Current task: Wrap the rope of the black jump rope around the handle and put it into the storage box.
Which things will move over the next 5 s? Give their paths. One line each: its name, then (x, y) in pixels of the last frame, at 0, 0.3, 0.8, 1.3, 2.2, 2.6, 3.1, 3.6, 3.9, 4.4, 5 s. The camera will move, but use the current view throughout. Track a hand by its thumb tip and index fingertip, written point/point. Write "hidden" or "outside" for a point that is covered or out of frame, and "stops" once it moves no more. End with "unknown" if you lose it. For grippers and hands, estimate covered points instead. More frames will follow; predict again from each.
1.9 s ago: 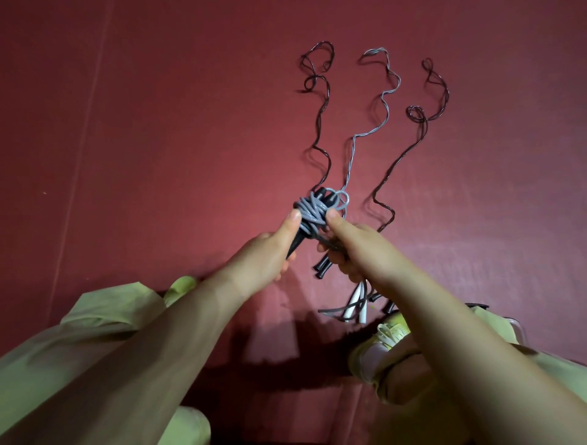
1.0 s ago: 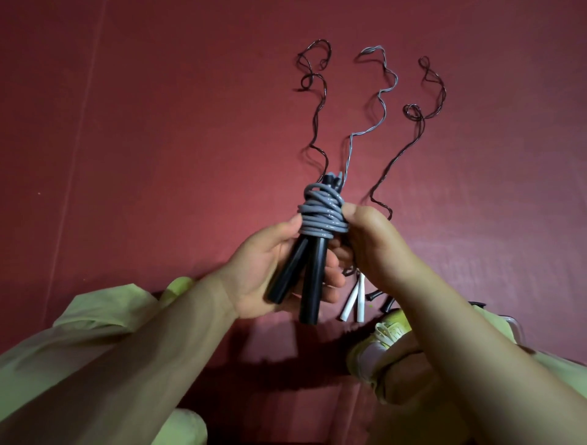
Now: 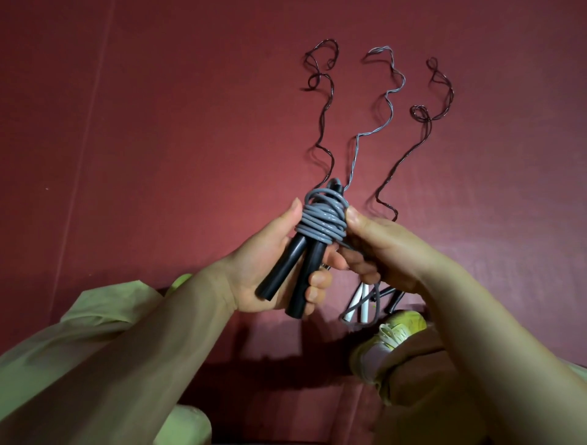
gray jump rope with black handles: (318, 233) (319, 230) (335, 232) (324, 225) (330, 225) (318, 230) (314, 226) (310, 223) (300, 217) (298, 213) (310, 221)
left hand: (303, 195)/(343, 268) (325, 210)/(320, 261) (337, 244)/(335, 269) (327, 232)/(331, 262) (320, 210)/(343, 269) (306, 199)/(332, 270) (307, 207)/(320, 255) (308, 210)/(321, 234) (298, 205)/(310, 227) (291, 200)/(310, 222) (316, 227)/(318, 216)
right hand: (338, 207)/(341, 249) (334, 201)/(327, 249) (347, 216)/(348, 237) (334, 208)/(341, 244) (343, 213)/(330, 231) (330, 216)/(325, 252) (330, 218)/(329, 248) (325, 221)/(318, 245) (328, 227)/(330, 243) (346, 219)/(335, 209) (343, 214)/(342, 203)

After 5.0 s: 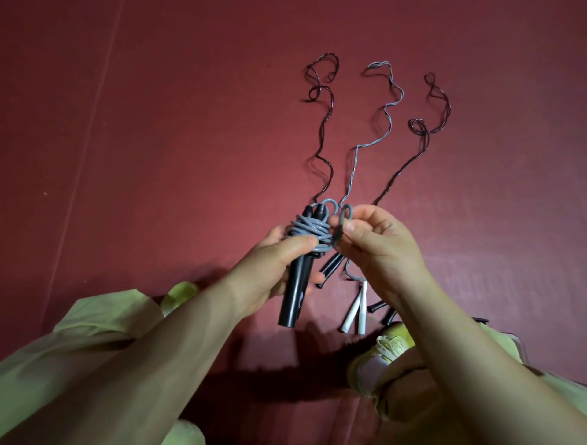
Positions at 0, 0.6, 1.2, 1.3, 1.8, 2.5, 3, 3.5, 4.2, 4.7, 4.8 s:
gray jump rope with black handles: (310, 234) (312, 264) (313, 274) (313, 280) (313, 279) (317, 266) (314, 270) (319, 267) (341, 209) outside outside
left hand: (315, 240)/(317, 229) (330, 286)/(331, 237) (330, 301)/(337, 243) (329, 310)/(336, 248) (330, 306)/(341, 241) (333, 292)/(331, 246) (326, 292)/(329, 256) (329, 293)/(336, 253) (356, 235)/(348, 191) outside outside/(586, 322)
right hand: (343, 227)/(342, 216) (326, 246)/(334, 243) (325, 252)/(334, 255) (324, 255)/(333, 258) (323, 254)/(324, 257) (327, 233)/(338, 244) (333, 235)/(326, 246) (339, 232)/(342, 239) (418, 201)/(368, 219) outside/(586, 328) outside

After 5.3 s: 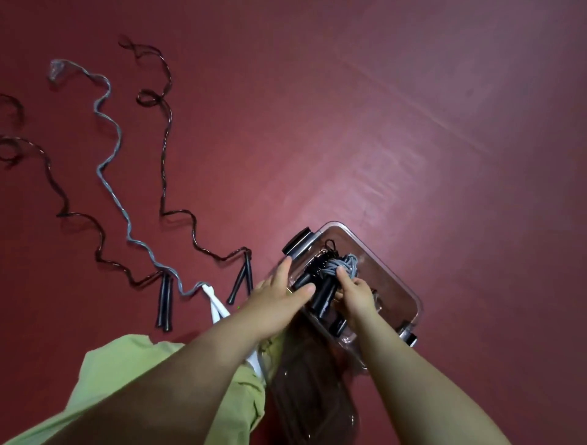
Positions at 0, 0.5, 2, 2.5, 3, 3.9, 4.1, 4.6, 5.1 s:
black jump rope: (78, 216) (78, 216) (103, 258) (46, 328) outside outside outside outside outside
left hand: (311, 284)/(290, 252) (273, 215)/(261, 191) (70, 353)/(84, 343) outside unknown
right hand: (333, 266)/(333, 282) (276, 245)/(296, 241) (118, 303)/(134, 302) outside outside outside outside outside outside

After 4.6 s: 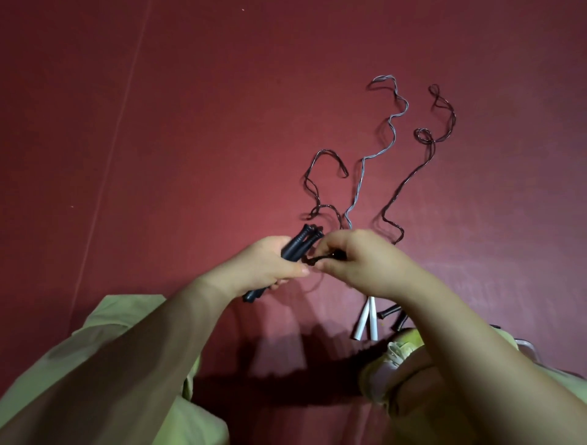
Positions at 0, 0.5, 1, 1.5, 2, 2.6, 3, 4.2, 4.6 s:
black jump rope: (299, 246) (323, 293) (302, 235) (302, 235) (300, 225) (310, 249) (351, 287) (315, 235) (313, 231)
left hand: (310, 271)/(307, 261) (327, 324)/(339, 322) (300, 234)/(309, 248) (301, 214)/(315, 238) (306, 224)/(314, 231) (316, 255)/(310, 263) (349, 294)/(342, 302) (310, 225)/(310, 262) (309, 236)/(283, 250)
right hand: (315, 262)/(317, 263) (312, 270)/(328, 270) (327, 221)/(304, 219) (318, 225)/(334, 238) (311, 224)/(341, 249) (326, 258)/(330, 258) (333, 261)/(343, 257) (325, 215)/(323, 260) (322, 209)/(313, 251)

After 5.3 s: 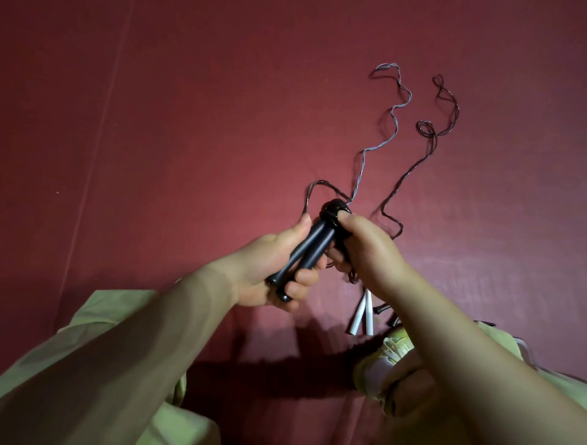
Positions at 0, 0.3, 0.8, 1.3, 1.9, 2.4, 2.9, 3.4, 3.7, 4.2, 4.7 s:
black jump rope: (321, 233) (317, 230) (324, 246) (345, 237) (329, 238) (321, 232) (329, 242) (342, 239) (332, 238) (331, 232) (334, 247)
left hand: (314, 214)/(325, 266) (310, 221)/(308, 262) (324, 253)/(297, 245) (334, 235)/(344, 295) (313, 226)/(316, 278) (298, 226)/(293, 261) (325, 248)/(301, 244) (325, 226)/(343, 287) (321, 225)/(321, 278) (312, 227)/(304, 263) (332, 255)/(308, 242)
right hand: (331, 214)/(332, 240) (325, 219)/(328, 245) (319, 219)/(324, 265) (350, 235)/(337, 231) (340, 225)/(328, 253) (331, 228)/(327, 263) (336, 230)/(334, 258) (353, 241)/(333, 246) (342, 235)/(339, 250) (325, 235)/(334, 263) (334, 226)/(334, 255)

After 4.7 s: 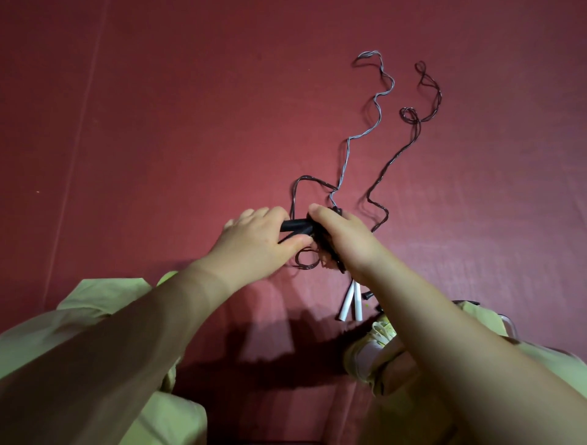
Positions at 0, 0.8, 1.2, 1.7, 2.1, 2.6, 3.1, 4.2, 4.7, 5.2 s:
black jump rope: (310, 227) (310, 220) (306, 210) (308, 218) (307, 227) (315, 214) (304, 231) (321, 214) (314, 220) (315, 216)
left hand: (307, 234)/(285, 224) (297, 208)/(308, 267) (300, 207)/(291, 254) (300, 218)/(280, 231) (309, 240)/(286, 241) (294, 202)/(301, 263) (294, 224)/(288, 267) (310, 223)/(324, 274) (302, 216)/(307, 261) (308, 218)/(290, 254)
right hand: (308, 206)/(310, 234) (305, 207)/(302, 222) (304, 208)/(314, 229) (312, 190)/(301, 229) (314, 208)/(317, 220) (321, 201)/(311, 194) (308, 223)/(307, 239) (323, 205)/(315, 202) (318, 205)/(310, 218) (320, 193)/(310, 230)

